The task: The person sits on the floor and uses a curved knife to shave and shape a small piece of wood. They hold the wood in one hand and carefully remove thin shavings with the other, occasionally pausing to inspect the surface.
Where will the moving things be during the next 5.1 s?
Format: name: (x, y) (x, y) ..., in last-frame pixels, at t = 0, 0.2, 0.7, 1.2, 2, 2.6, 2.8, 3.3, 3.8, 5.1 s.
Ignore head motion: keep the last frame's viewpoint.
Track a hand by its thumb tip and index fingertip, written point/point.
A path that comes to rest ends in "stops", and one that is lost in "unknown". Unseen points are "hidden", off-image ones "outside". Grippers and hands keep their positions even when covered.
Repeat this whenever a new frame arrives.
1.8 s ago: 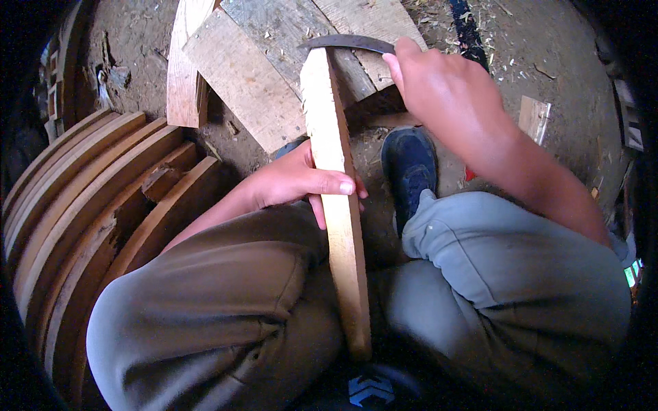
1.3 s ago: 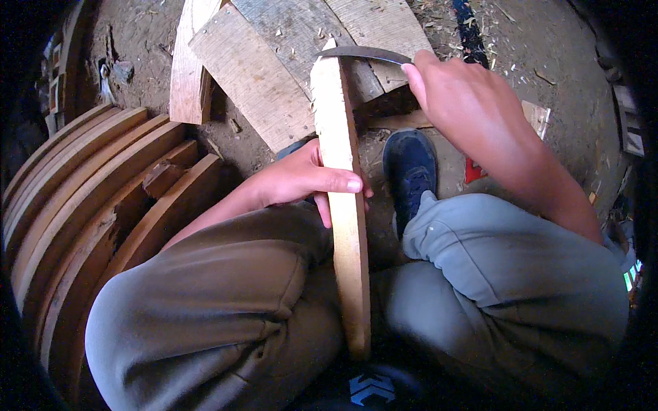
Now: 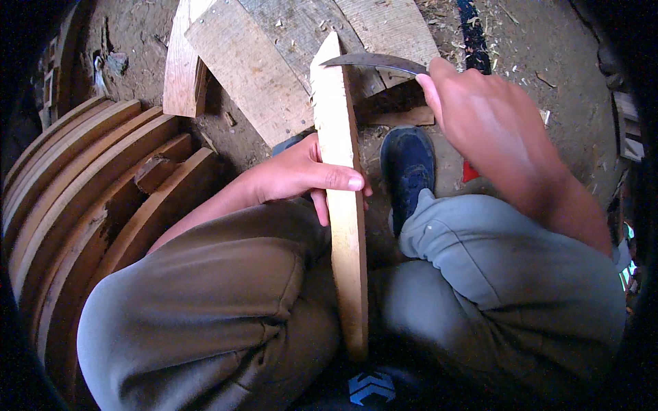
curved knife with wooden handle: (417, 69) (413, 68) (401, 60) (403, 59) (403, 73) (409, 63) (416, 70) (396, 43) (417, 61) (402, 43)
left hand: (361, 179)/(364, 181) (358, 180)/(362, 180) (354, 180)/(360, 180) (356, 183)/(363, 180) (361, 178)/(364, 176) (366, 182)/(367, 179) (369, 181)/(366, 185) stops
right hand: (429, 82)/(451, 90) (422, 81)/(445, 86) (408, 76)/(432, 82) (415, 72)/(433, 75) (413, 88)/(435, 94) (421, 75)/(439, 75) (429, 86)/(449, 85) (406, 55)/(434, 62) (426, 73)/(454, 83) (410, 59)/(438, 70)

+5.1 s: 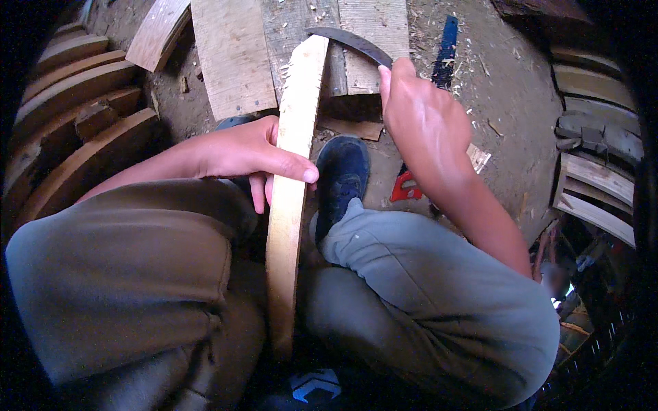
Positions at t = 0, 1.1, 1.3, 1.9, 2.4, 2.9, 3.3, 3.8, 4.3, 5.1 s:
pale pointed wooden stick: (288, 193) (297, 196) (311, 192) (319, 192) (323, 191) (323, 190) (324, 188) (322, 187) (324, 186) (327, 182)
curved knife with wooden handle: (385, 61) (409, 32) (414, 27) (408, 16) (411, 16) (399, 14) (394, 16) (400, 11) (427, 15) (417, 14)
left hand: (318, 176)/(307, 180) (325, 191)/(308, 198) (342, 195)/(322, 201) (349, 200)/(328, 204) (353, 200)/(332, 203) (352, 200)/(331, 204) (353, 201)/(332, 203) (352, 201)/(331, 203) (352, 201)/(332, 200) (355, 199)/(336, 201)
right hand: (386, 76)/(407, 93) (420, 53)/(425, 75) (388, 43)/(394, 57) (395, 26)/(401, 40) (399, 22)/(402, 39) (395, 20)/(382, 31) (392, 25)/(377, 35) (394, 20)/(398, 39) (412, 32)/(388, 20) (406, 29)/(379, 20)

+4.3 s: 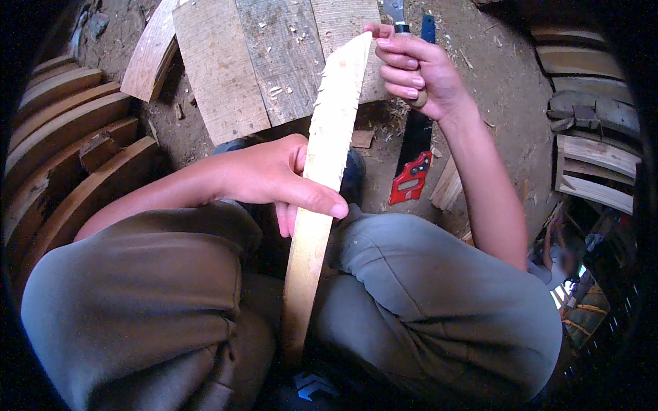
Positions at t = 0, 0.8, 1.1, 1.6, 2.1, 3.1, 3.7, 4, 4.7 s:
pale pointed wooden stick: (318, 197) (320, 193) (319, 192) (323, 190) (322, 187) (324, 185) (323, 185) (311, 186) (324, 183)
curved knife with wooden handle: (399, 21) (390, 21) (390, 20) (389, 20) (382, 19) (368, 17) (370, 18) (404, 28) (396, 22)
left hand: (344, 208)/(327, 210) (346, 206)/(331, 210) (346, 205)/(330, 208) (349, 209)/(332, 210) (346, 209)/(331, 209) (351, 208)/(332, 212) (349, 207)/(333, 210) (330, 203)/(325, 186) (347, 203)/(338, 208)
right hand: (386, 39)/(363, 31) (381, 38)/(355, 32) (383, 36)/(355, 29) (384, 37)/(351, 30) (385, 32)/(343, 32) (402, 29)/(332, 37) (389, 21)/(331, 38) (384, 38)/(357, 34) (389, 28)/(347, 27)

